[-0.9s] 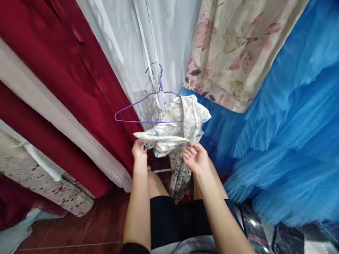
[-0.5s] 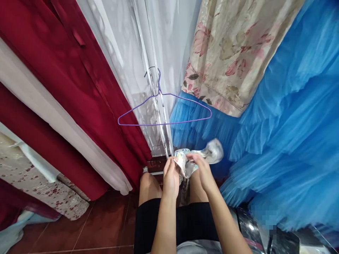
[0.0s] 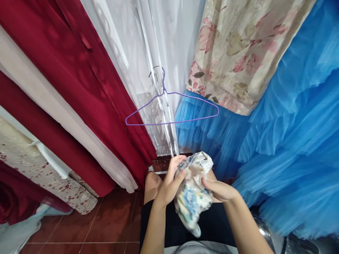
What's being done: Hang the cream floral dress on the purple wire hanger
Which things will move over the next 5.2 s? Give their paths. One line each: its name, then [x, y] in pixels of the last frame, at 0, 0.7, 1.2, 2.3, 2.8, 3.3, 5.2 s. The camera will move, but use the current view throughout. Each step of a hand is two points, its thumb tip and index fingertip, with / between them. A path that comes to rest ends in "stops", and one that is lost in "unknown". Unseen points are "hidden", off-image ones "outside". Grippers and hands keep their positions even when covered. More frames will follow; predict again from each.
cream floral dress: [192, 190] [163, 149] [166, 144] [173, 144] [180, 141] [170, 150] hidden
purple wire hanger: [168, 107] [168, 107] [179, 104] [164, 106] [173, 95] [165, 104] hidden
left hand: [186, 171]/[186, 160] [129, 131]/[127, 127] [141, 112]/[144, 105] [130, 115]/[132, 109] [151, 113]/[151, 102] [137, 129]/[131, 115] unknown
right hand: [200, 179]/[185, 183] [186, 120]/[184, 119] [194, 125]/[188, 128] [210, 100]/[205, 103] unknown

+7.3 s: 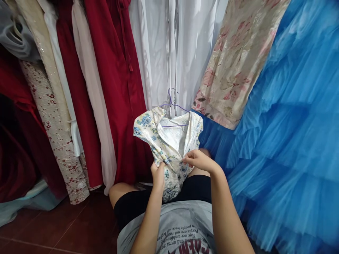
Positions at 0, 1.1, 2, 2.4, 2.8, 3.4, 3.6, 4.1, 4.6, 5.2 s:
cream floral dress: [169, 152] [165, 147] [167, 144] [172, 150] [173, 150] [169, 149] [169, 146] [173, 160] [171, 167] [190, 167]
left hand: [163, 162]/[160, 157] [177, 166]/[179, 167] [178, 172]/[178, 173] [171, 127]/[174, 127] [175, 108]/[176, 111] [140, 108]/[140, 110] [132, 120]/[133, 121] [158, 132]/[158, 135] [180, 132]/[179, 137] [187, 166]/[188, 160]
right hand: [183, 161]/[187, 167] [182, 149]/[185, 155] [179, 104]/[183, 104] [181, 108]/[183, 109] [180, 108]/[182, 108] [177, 136]/[174, 136] [173, 137]/[172, 137] [189, 157]/[189, 156] [177, 143]/[178, 144] [201, 143]/[195, 139]

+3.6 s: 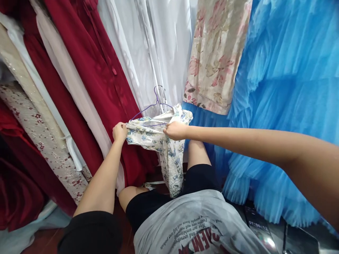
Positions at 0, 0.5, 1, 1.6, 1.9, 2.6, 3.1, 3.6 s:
cream floral dress: [167, 143] [174, 155] [172, 163] [191, 159] [188, 155] [174, 145] [169, 140] [166, 144]
left hand: [125, 125]/[127, 125] [154, 131]/[155, 134] [175, 127]/[174, 132] [187, 159]/[187, 153] [177, 150]/[178, 149] [151, 136]/[146, 140] [134, 130]/[133, 128] [132, 113]/[126, 106]
right hand: [169, 134]/[168, 133] [189, 150]/[189, 149] [173, 139]/[175, 139] [196, 134]/[190, 131] [198, 128]/[195, 123] [173, 109]/[175, 110] [175, 106]/[179, 107] [184, 110]/[186, 113]

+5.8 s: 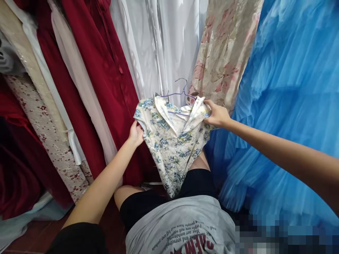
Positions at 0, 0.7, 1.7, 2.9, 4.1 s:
cream floral dress: [172, 141] [169, 151] [170, 138] [172, 140] [171, 143]
purple wire hanger: [182, 100] [169, 110] stops
left hand: [139, 116]/[149, 120] [154, 142]/[154, 142] [177, 158]/[175, 159] [189, 157]/[187, 157] [150, 88]/[150, 88]
right hand: [203, 118]/[203, 103] [191, 127]/[180, 112] [176, 150]/[176, 149] [178, 107]/[178, 107] [173, 134]/[170, 135]

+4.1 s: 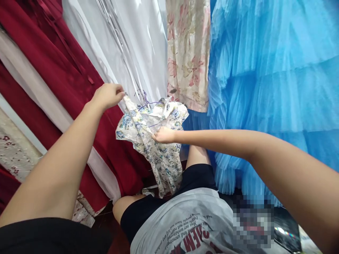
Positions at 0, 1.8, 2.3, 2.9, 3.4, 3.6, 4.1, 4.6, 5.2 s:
cream floral dress: [158, 145] [170, 134] [167, 141] [169, 153] [161, 176] [167, 171] [168, 170] [174, 162] [159, 149]
left hand: [124, 96]/[124, 95] [164, 147]/[166, 146] [153, 146]/[155, 147] [141, 152]/[145, 156] [177, 154]/[178, 158] [165, 147]/[168, 149] [164, 153]/[159, 144] [150, 163]/[147, 167] [134, 142]/[130, 141]
right hand: [158, 136]/[156, 137] [166, 153]/[165, 151] [168, 131]/[167, 131] [191, 129]/[184, 133] [165, 142]/[156, 148] [166, 141]/[160, 149] [164, 152]/[165, 149] [187, 131]/[188, 134] [168, 123]/[169, 123]

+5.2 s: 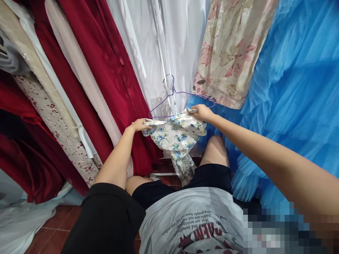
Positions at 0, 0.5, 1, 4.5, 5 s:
cream floral dress: [176, 139] [176, 141] [173, 142] [166, 137] [173, 136]
left hand: [153, 128]/[149, 126] [152, 120]/[147, 124] [153, 107]/[155, 108] unknown
right hand: [191, 114]/[191, 115] [189, 116]/[191, 118] [189, 115]/[191, 118] [176, 141]/[177, 148] [182, 143]/[184, 152]

